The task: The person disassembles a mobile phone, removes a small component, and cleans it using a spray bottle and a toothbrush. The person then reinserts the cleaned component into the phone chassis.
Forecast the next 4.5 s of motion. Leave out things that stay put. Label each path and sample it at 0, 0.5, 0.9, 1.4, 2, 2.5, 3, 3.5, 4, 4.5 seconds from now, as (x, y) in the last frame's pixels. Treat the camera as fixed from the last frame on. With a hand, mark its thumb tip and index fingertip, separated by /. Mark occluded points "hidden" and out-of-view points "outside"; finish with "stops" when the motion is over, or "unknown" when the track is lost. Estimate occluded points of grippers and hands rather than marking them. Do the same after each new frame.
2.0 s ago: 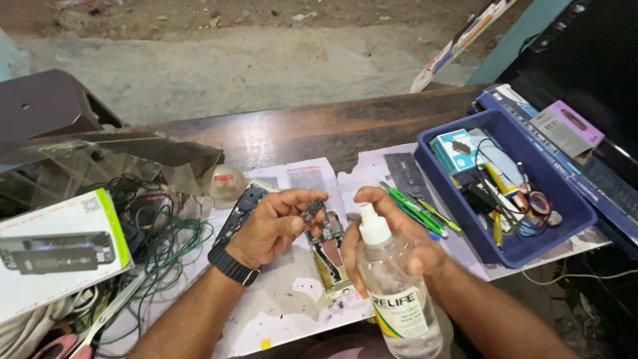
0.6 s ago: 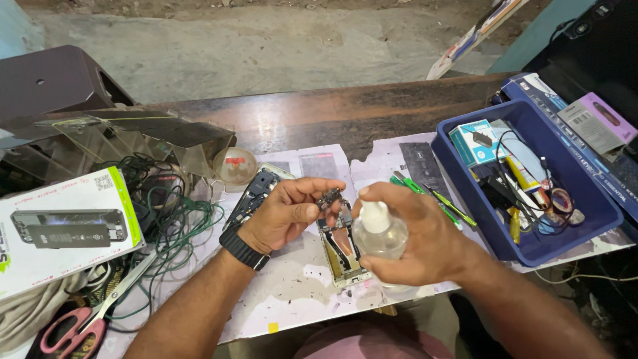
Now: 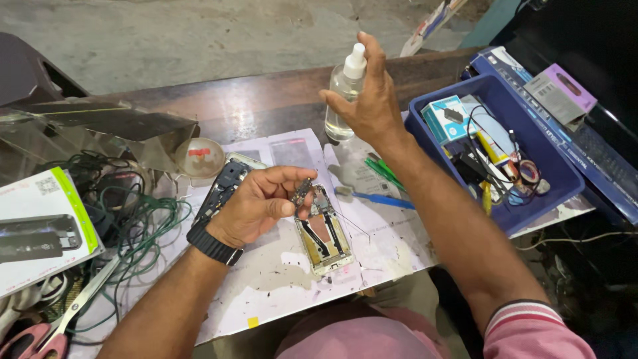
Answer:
blue toothbrush: (376, 197) (376, 197) (376, 197) (369, 199) (363, 200) (352, 249) (342, 245) (331, 198) (333, 197) (331, 215)
right hand: (323, 95)/(362, 34) (416, 141)/(367, 129) (368, 154)/(336, 144) (360, 164)/(340, 162) (367, 202)/(367, 197) (361, 220)/(358, 210) (359, 245)/(350, 234) (347, 210)/(332, 190) (346, 211)/(338, 194) (346, 223)/(332, 203)

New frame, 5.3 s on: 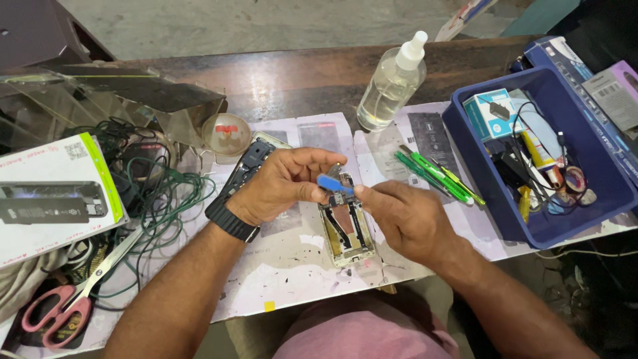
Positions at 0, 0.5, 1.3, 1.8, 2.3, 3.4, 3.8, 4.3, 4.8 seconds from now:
blue toothbrush: (355, 192) (359, 194) (372, 180) (363, 195) (388, 161) (387, 193) (374, 186) (369, 190) (362, 185)
left hand: (324, 198)/(344, 162) (324, 198)/(346, 163) (325, 197)/(345, 164) (328, 196)/(347, 162) (334, 200)/(350, 162) (333, 193)/(347, 156) (334, 198)/(351, 164) (334, 200)/(352, 162) (338, 193)/(347, 169)
right hand: (372, 202)/(362, 183) (375, 205)/(369, 185) (378, 203)/(370, 185) (377, 213)/(367, 191) (355, 179)/(361, 154) (382, 206)/(379, 178) (375, 204)/(368, 168) (373, 201)/(366, 167) (342, 190)/(349, 181)

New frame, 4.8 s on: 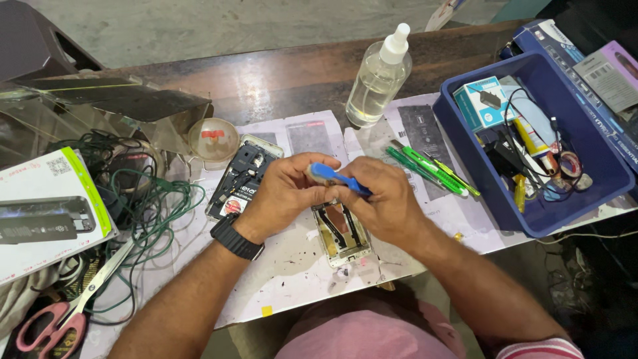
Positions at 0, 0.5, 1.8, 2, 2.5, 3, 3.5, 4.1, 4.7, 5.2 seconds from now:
small phone circuit board: hidden hidden (324, 155) (327, 159) (324, 158) (323, 159) (331, 151) (348, 144) (353, 151) (351, 148)
blue toothbrush: (354, 185) (356, 169) (348, 178) (353, 180) (351, 183) (349, 178) (363, 168) (385, 167) (383, 174) (389, 166)
left hand: (330, 194)/(339, 169) (320, 175)/(327, 165) (311, 166)/(308, 162) (311, 168)/(311, 162) (309, 168)/(310, 161) (310, 169)/(309, 162) (319, 159)/(318, 155) (334, 154)/(336, 149) (339, 162)/(343, 156) (339, 157)/(339, 154)
right hand: (333, 191)/(341, 182) (354, 184)/(358, 165) (364, 196)/(353, 174) (365, 194)/(355, 177) (371, 194)/(357, 177) (371, 188)/(358, 175) (370, 173)/(370, 161) (391, 170)/(393, 158) (386, 176)/(394, 162) (388, 176)/(394, 161)

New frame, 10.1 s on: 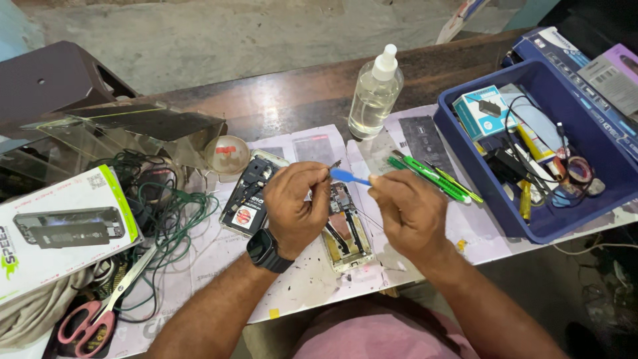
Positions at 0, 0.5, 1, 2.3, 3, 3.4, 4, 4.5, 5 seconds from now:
small phone circuit board: (335, 166) (337, 164) (339, 164) (338, 162) (338, 164) (338, 166) (350, 179) (353, 178) (346, 174)
blue toothbrush: (368, 183) (372, 180) (364, 188) (366, 188) (365, 187) (373, 178) (379, 168) (392, 161) (380, 158)
left hand: (326, 176)/(323, 173) (327, 175)/(323, 172) (325, 175)/(325, 170) (325, 174)/(326, 170) (326, 175)/(326, 171) (329, 176)/(327, 173) (342, 189)/(345, 184) (338, 188)/(343, 191) (335, 184)/(336, 191)
right hand: (372, 192)/(373, 181) (375, 188)/(375, 177) (371, 189)/(372, 178) (371, 193)/(374, 180) (369, 191)/(373, 178) (374, 188)/(378, 176) (357, 183)/(359, 171) (363, 178)/(366, 166) (376, 176)/(379, 154)

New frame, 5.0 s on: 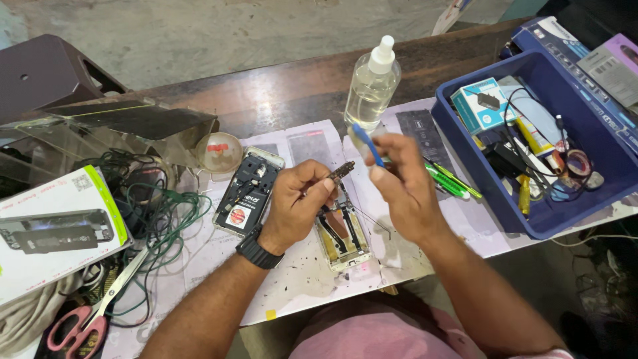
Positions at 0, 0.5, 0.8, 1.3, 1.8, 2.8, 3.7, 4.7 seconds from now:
small phone circuit board: (341, 172) (334, 164) (332, 168) (328, 163) (355, 172) (365, 188) (368, 198) (373, 257)
blue toothbrush: (376, 156) (363, 178) (373, 173) (370, 167) (394, 164) (415, 197) (422, 199) (422, 199)
left hand: (329, 182)/(330, 190) (324, 176)/(323, 187) (326, 177)/(324, 186) (322, 171)/(322, 180) (342, 186)/(343, 172) (351, 200)/(350, 186) (357, 203)/(355, 202) (352, 200)/(350, 204)
right hand: (372, 174)/(374, 151) (371, 192)/(369, 171) (372, 190)/(370, 168) (373, 182)/(373, 160) (377, 174)/(372, 172) (407, 205)/(413, 190) (380, 207)/(380, 194) (387, 257)/(377, 242)

